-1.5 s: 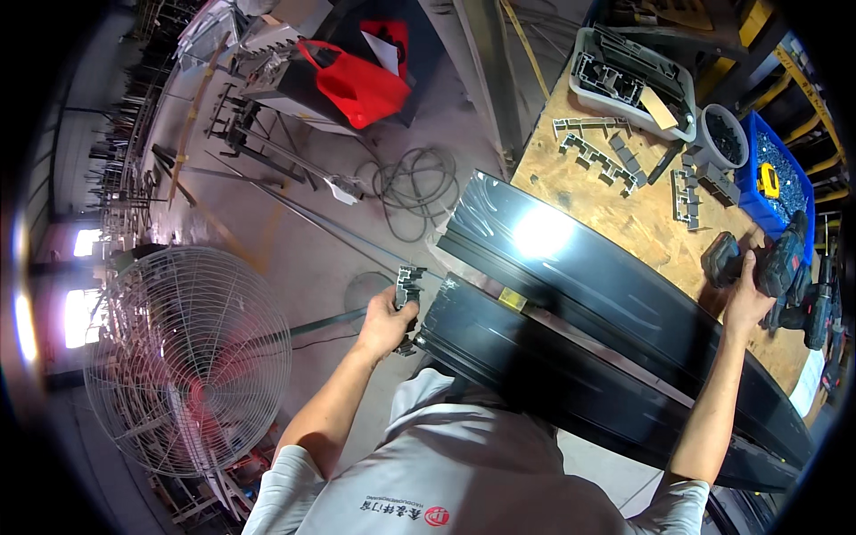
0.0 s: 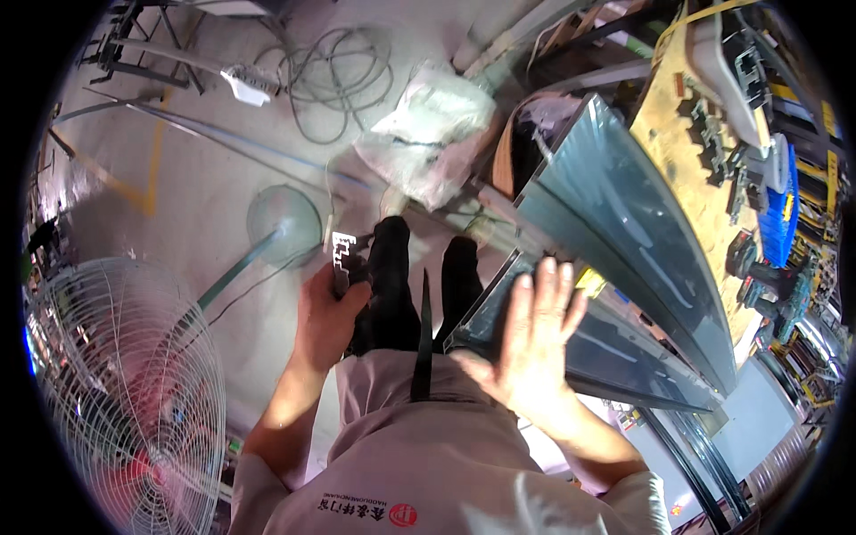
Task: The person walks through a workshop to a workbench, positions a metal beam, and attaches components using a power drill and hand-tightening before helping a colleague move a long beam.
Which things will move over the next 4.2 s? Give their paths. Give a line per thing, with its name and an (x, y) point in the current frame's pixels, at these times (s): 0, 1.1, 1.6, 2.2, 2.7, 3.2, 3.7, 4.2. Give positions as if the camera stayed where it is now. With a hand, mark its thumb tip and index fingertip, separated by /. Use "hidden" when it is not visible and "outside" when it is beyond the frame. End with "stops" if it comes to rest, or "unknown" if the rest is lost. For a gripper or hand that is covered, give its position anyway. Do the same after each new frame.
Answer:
short black aluminium profile piece: (342, 265) (624, 223) (643, 222) (613, 265) (575, 213) (594, 197) (592, 195) (601, 199)
long dark metal beam: (642, 241) (591, 176) (572, 177) (669, 300) (685, 294) stops
left hand: (359, 292)/(359, 279) (574, 133)/(548, 112) (578, 128)/(582, 133) (558, 139)/(570, 159) (572, 224)/(579, 203) (593, 212)/(595, 191) (511, 203)/(519, 184) (533, 249)/(536, 208)
right hand: (460, 360)/(531, 279) (569, 277)/(647, 216) (586, 274)/(644, 236) (565, 307)/(645, 246) (538, 272)/(605, 182) (549, 259)/(618, 166) (548, 251)/(617, 163) (559, 254)/(632, 171)

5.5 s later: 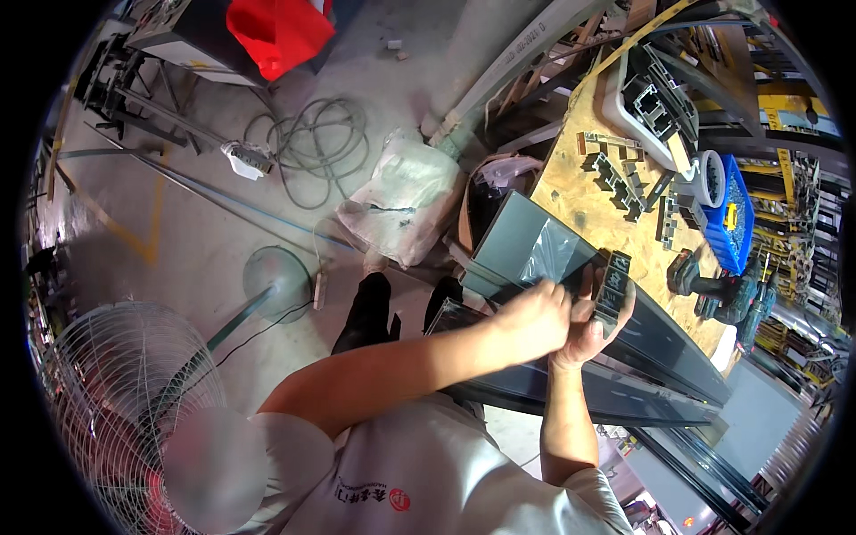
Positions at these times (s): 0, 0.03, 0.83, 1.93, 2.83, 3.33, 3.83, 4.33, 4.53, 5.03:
short black aluminium profile piece: (613, 289) (617, 292) (506, 254) (517, 258) (513, 257) (512, 256) stops
left hand: (544, 328)/(539, 319) (538, 339)/(534, 329) (455, 332)/(459, 321) (466, 323)/(466, 280) (466, 327)/(467, 283) (464, 325)/(466, 282) (477, 289)/(469, 249) (506, 271)/(494, 273) stops
right hand: (596, 327)/(632, 282) (596, 326)/(635, 282) (480, 300)/(513, 234) (484, 303)/(523, 237) (481, 304)/(520, 238) (476, 306)/(519, 239) (474, 306)/(517, 239) (482, 308)/(519, 238) (476, 310)/(521, 239) (475, 306)/(521, 238)

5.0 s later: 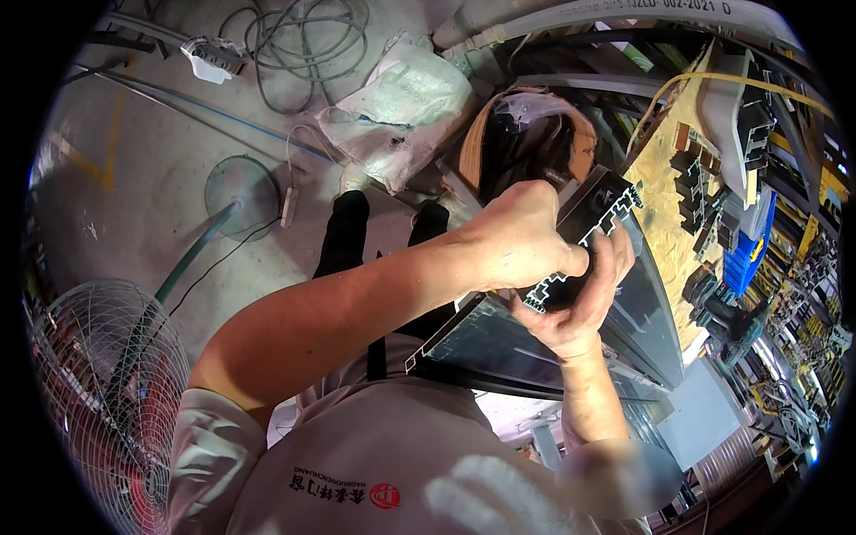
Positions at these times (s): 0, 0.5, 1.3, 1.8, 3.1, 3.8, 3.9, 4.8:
short black aluminium profile piece: (582, 241) (579, 241) (571, 242) (564, 233) (534, 211) (568, 230) (565, 232) (576, 238)
blue and black cordless drill: (728, 310) (728, 310) (728, 310) (728, 310) (727, 317) (743, 351) (745, 343) (740, 313)
left hand: (565, 261)/(550, 255) (565, 265)/(538, 258) (562, 261)/(551, 253) (557, 255)/(547, 251) (529, 242)/(538, 216) (562, 249)/(549, 245) (561, 252)/(548, 242) (567, 262)/(551, 248)
right hand: (510, 290)/(596, 230) (505, 298)/(590, 231) (642, 185)/(622, 176) (622, 211)/(619, 186) (725, 297)/(730, 298) (705, 379)/(741, 295) (708, 370)/(737, 283) (714, 353)/(735, 261)

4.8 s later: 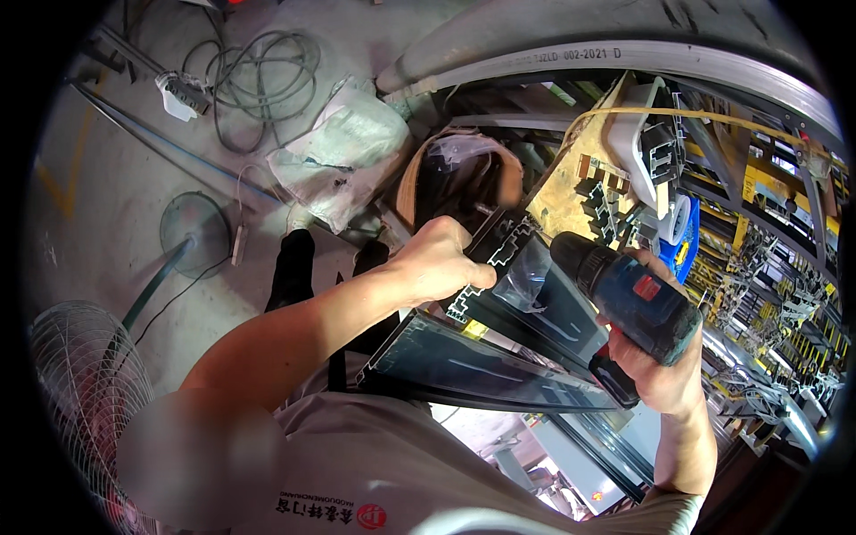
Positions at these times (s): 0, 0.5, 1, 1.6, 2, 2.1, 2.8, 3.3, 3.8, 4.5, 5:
blue and black cordless drill: (634, 300) (640, 301) (637, 295) (607, 277) (607, 273) (607, 273) (607, 272) (606, 272) (605, 271) (595, 263) (596, 263)
right hand: (623, 338)/(631, 261) (632, 337)/(639, 256) (629, 331)/(637, 250) (606, 319)/(604, 248) (608, 321)/(602, 247) (609, 323)/(602, 248) (610, 319)/(601, 248) (612, 321)/(602, 245) (614, 323)/(603, 243) (605, 315)/(595, 236) (603, 314)/(596, 234)

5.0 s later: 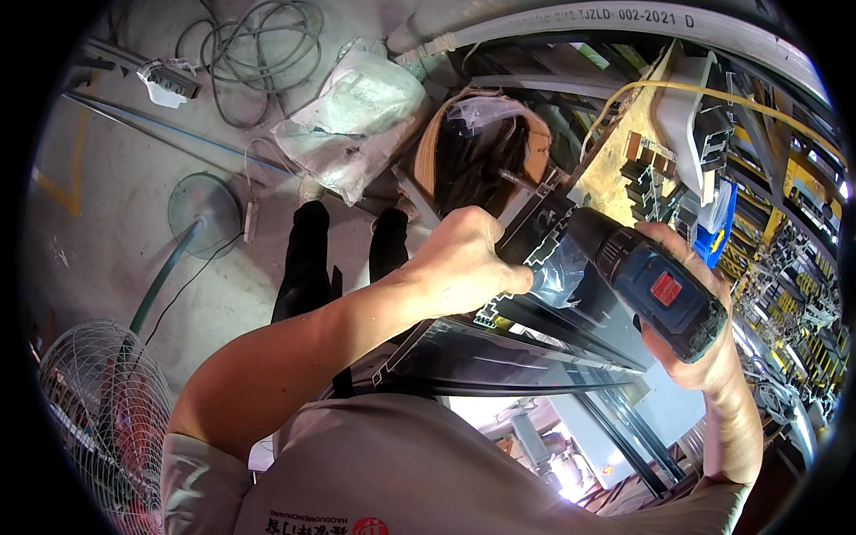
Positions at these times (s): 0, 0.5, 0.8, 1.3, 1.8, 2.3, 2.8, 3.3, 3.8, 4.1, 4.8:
short black aluminium profile piece: (527, 257) (526, 257) (527, 254) (530, 247) stops
blue and black cordless drill: (655, 285) (654, 285) (650, 282) (690, 406) (591, 420) (591, 412) (563, 392) (560, 396) stops
left hand: (514, 282)/(504, 275) (516, 281)/(504, 273) (513, 280)/(503, 271) (519, 271)/(510, 261) (522, 265)/(499, 259) (524, 265)/(496, 259) (528, 275)/(496, 240) (520, 268)/(489, 260) (521, 271)/(491, 264) stops
right hand: (647, 327)/(647, 234) (645, 324)/(644, 233) (645, 322)/(643, 232) (651, 453)/(690, 356) (584, 433)/(607, 378) (562, 439)/(588, 377) (553, 423)/(568, 352) (543, 424)/(561, 347) (545, 423)/(566, 344) (545, 420)/(561, 340) (545, 430)/(556, 348)

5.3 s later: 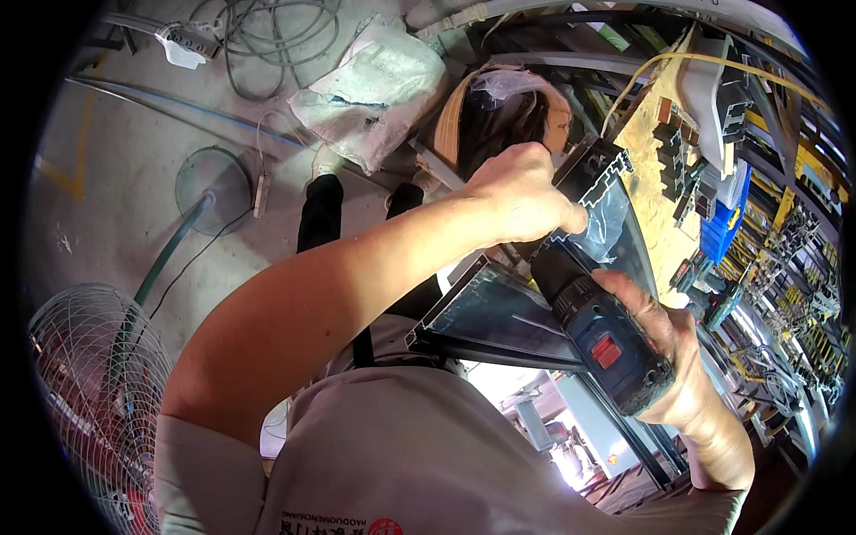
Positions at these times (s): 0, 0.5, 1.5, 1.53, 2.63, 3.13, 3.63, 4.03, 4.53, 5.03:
short black aluminium profile piece: (580, 197) (579, 195) (546, 195) (545, 196) (601, 250) (607, 365) (582, 390) (591, 397) (600, 404) (667, 351)
blue and black cordless drill: (603, 336) (604, 334) (702, 353) (703, 344) (715, 282) stops
left hand: (565, 220)/(532, 211) (565, 221)/(532, 213) (542, 217)/(521, 186) (540, 217)/(520, 177) (612, 255)/(609, 227) (608, 369)/(612, 362) (608, 374)/(605, 372) (595, 377)/(606, 360) (605, 391)/(617, 381) (620, 353)/(623, 339)
right hand: (596, 372)/(600, 282) (598, 366)/(601, 278) (677, 364)/(695, 333) (678, 356)/(695, 332) (656, 305)/(660, 308) (570, 389)/(582, 366) (564, 405)/(562, 402) (572, 418)/(571, 413) (591, 422)/(593, 414) (655, 365)/(655, 359)

